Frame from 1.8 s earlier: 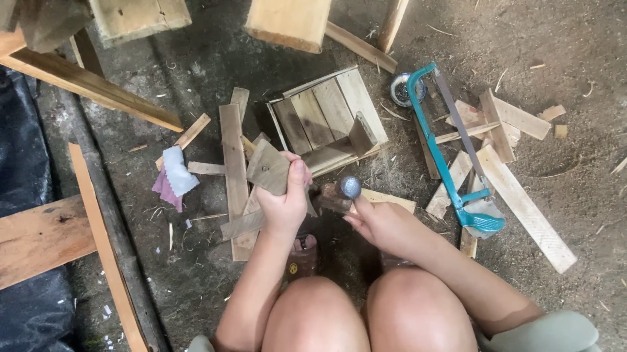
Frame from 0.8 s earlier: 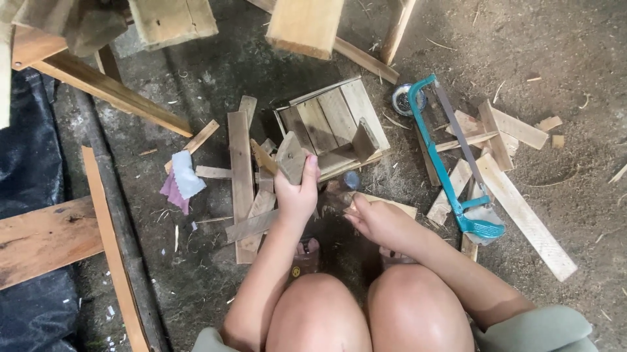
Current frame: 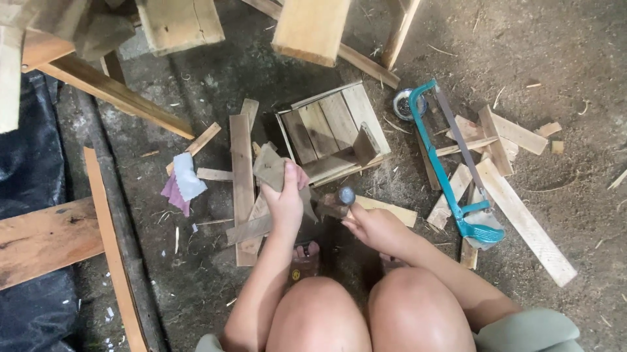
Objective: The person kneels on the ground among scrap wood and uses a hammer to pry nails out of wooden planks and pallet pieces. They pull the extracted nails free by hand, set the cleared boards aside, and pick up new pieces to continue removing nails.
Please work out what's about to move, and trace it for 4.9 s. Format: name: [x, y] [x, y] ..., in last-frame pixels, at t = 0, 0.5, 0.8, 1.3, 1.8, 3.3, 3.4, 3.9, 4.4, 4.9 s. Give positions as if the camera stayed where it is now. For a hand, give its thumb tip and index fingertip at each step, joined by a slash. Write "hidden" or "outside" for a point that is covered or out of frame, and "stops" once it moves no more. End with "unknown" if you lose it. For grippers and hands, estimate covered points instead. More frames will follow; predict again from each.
claw hammer: [340, 206] [335, 209] [335, 206] [340, 211] [346, 216] [356, 219] [356, 219] [356, 218] [374, 213] [367, 213]
short gray-brown wooden slat with nails: [285, 183] [283, 189] [280, 187] [276, 190] [270, 197] [263, 202] [263, 202] [256, 208] [266, 199] [303, 184]
left hand: [286, 160]/[295, 174] [277, 165]/[284, 175] [271, 159]/[277, 168] [267, 162]/[273, 171] [258, 167]/[268, 179] [245, 173]/[257, 187] [244, 173]/[255, 186] [232, 181]/[244, 196] [280, 192]/[283, 174] [317, 190]/[325, 175]
right hand: [350, 226]/[355, 213] [349, 228]/[354, 219] [347, 228]/[354, 221] [348, 230]/[356, 223] [349, 233]/[361, 226] [352, 236]/[368, 234] [353, 235]/[369, 233] [352, 236]/[369, 237] [362, 233]/[381, 235] [358, 236]/[373, 234]

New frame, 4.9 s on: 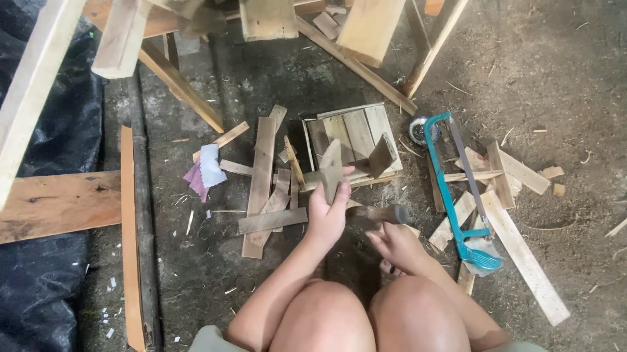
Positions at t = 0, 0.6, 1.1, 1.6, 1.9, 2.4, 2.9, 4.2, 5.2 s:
claw hammer: [380, 217] [357, 219] [363, 221] [361, 203] [357, 196] [352, 199] [357, 204] [441, 223] [441, 231]
short gray-brown wooden slat with nails: [332, 174] [336, 173] [346, 175] [341, 160] [338, 158] [351, 166] [355, 172] [346, 164] [343, 167]
left hand: [345, 180]/[353, 169] [346, 182]/[347, 165] [358, 191]/[356, 173] [379, 198]/[333, 162] [368, 190]/[332, 162] [360, 185]/[337, 177] [354, 184]/[352, 178] [355, 163]/[345, 154] [417, 215]/[421, 211]
right hand: [370, 238]/[384, 238] [366, 242]/[369, 226] [372, 242]/[377, 226] [369, 227]/[374, 212] [367, 225]/[373, 214] [366, 220]/[372, 214] [368, 227]/[374, 220] [433, 235]/[432, 236] [434, 244]/[429, 237]

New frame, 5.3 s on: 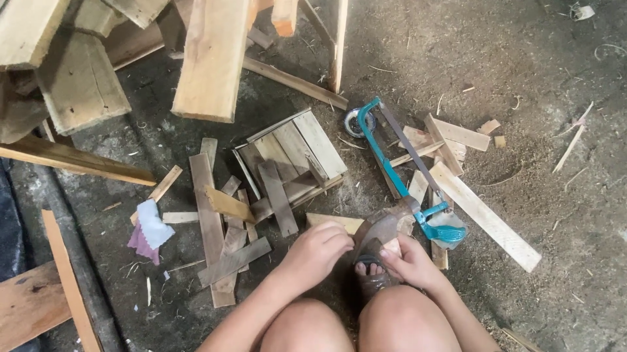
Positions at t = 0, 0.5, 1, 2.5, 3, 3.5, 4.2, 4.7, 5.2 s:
claw hammer: [389, 238] [392, 235] [404, 230] [391, 240] [389, 243] [387, 245] [385, 206] [393, 208] [384, 218]
short gray-brown wooden slat with nails: [278, 198] [278, 198] [278, 198] [278, 198] [274, 197] [287, 215] [311, 255] [305, 242] [300, 235]
left hand: [348, 248]/[350, 245] [347, 251]/[347, 248] [283, 199]/[287, 199] [278, 224]/[279, 223] [290, 228]/[290, 224] [295, 255]/[291, 241] [298, 274]/[298, 260] [321, 254]/[325, 244] [312, 250]/[312, 232]
right hand: [385, 254]/[379, 247] [387, 250]/[382, 244] [397, 244]/[398, 245] [387, 256]/[386, 252] [385, 259]/[381, 248] [382, 258]/[378, 247] [359, 229]/[362, 218] [367, 220]/[381, 200] [375, 225]/[378, 225]

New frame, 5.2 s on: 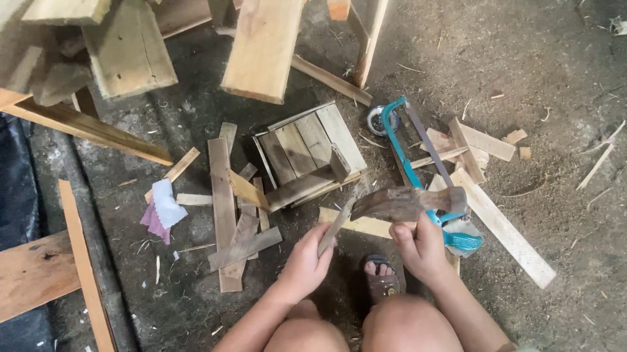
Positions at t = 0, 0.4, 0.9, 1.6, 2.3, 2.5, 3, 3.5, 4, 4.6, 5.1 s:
claw hammer: [408, 219] [405, 219] [384, 210] [376, 201] [371, 201] [372, 200] [375, 199] [376, 204] [380, 211] [380, 206] [370, 201]
short gray-brown wooden slat with nails: [333, 229] [337, 226] [329, 225] [322, 219] [320, 217] [321, 215] [322, 217] [321, 221] [328, 217] [330, 209] [322, 211]
left hand: [331, 245]/[331, 227] [332, 246]/[330, 223] [330, 245]/[328, 226] [328, 234]/[319, 221] [323, 230]/[318, 218] [322, 229]/[320, 216] [320, 232]/[320, 218] [321, 235]/[320, 222] [332, 233]/[327, 220] [329, 223]/[332, 218] [322, 223]/[327, 227]
right hand: [398, 226]/[400, 225] [394, 229]/[408, 230] [373, 228]/[386, 227] [362, 220]/[376, 216] [361, 214]/[374, 205] [365, 213]/[375, 205] [369, 213]/[379, 208] [368, 218]/[381, 214] [367, 223]/[381, 222] [366, 214]/[377, 218] [357, 210]/[374, 215]

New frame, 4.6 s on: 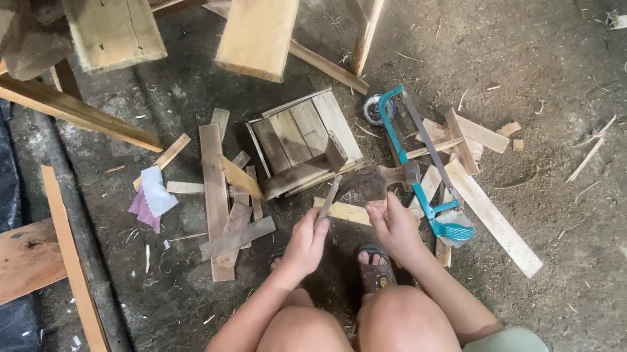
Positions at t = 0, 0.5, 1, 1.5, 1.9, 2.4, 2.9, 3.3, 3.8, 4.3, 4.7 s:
claw hammer: [378, 200] [369, 195] [365, 193] [363, 194] [360, 193] [356, 193] [401, 199] [407, 215] [414, 224] [422, 228] [420, 234]
short gray-brown wooden slat with nails: [327, 203] [319, 205] [316, 203] [314, 204] [312, 202] [313, 225] [285, 230] [294, 228] [295, 226] [299, 232] [299, 233]
left hand: [326, 218]/[328, 212] [319, 217]/[323, 221] [317, 216]/[320, 224] [315, 216]/[320, 224] [313, 213]/[320, 220] [303, 206]/[322, 216] [277, 213]/[293, 217] [290, 215]/[303, 218] [295, 217]/[302, 222] [298, 219]/[305, 225] [298, 220]/[305, 227]
right hand: [364, 209]/[375, 213] [355, 204]/[371, 210] [355, 204]/[366, 208] [350, 201]/[363, 209] [348, 201]/[362, 207] [345, 196]/[350, 200] [393, 193]/[394, 199] [393, 215]/[400, 216] [407, 206]/[416, 214] [419, 205]/[423, 221] [413, 194]/[431, 203]

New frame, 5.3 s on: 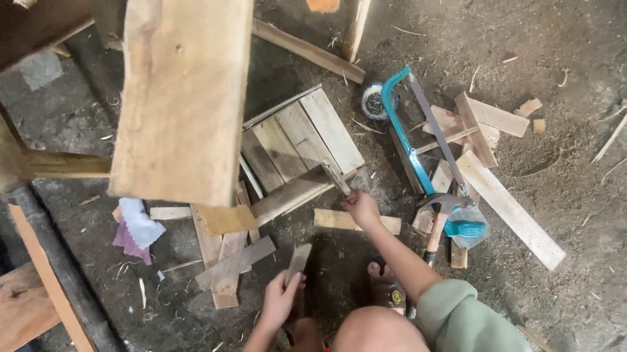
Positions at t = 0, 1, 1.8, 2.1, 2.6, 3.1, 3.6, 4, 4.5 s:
short gray-brown wooden slat with nails: [295, 271] [289, 274] [278, 287] [276, 284] [282, 278] [293, 297] [295, 298] [303, 292] [306, 292]
left hand: [297, 277]/[301, 278] [291, 281]/[297, 283] [279, 293]/[286, 295] [279, 291]/[285, 291] [283, 290]/[289, 280] [291, 305]/[301, 294] [291, 308]/[301, 299] [299, 304]/[308, 296] [301, 304]/[311, 293]
right hand: [344, 206]/[349, 203] [346, 214]/[345, 210] [297, 155]/[309, 147] [298, 191]/[303, 184] [315, 272]/[314, 214] [313, 290]/[303, 268] [316, 287]/[309, 277] [325, 283]/[323, 277] [334, 282]/[320, 268]

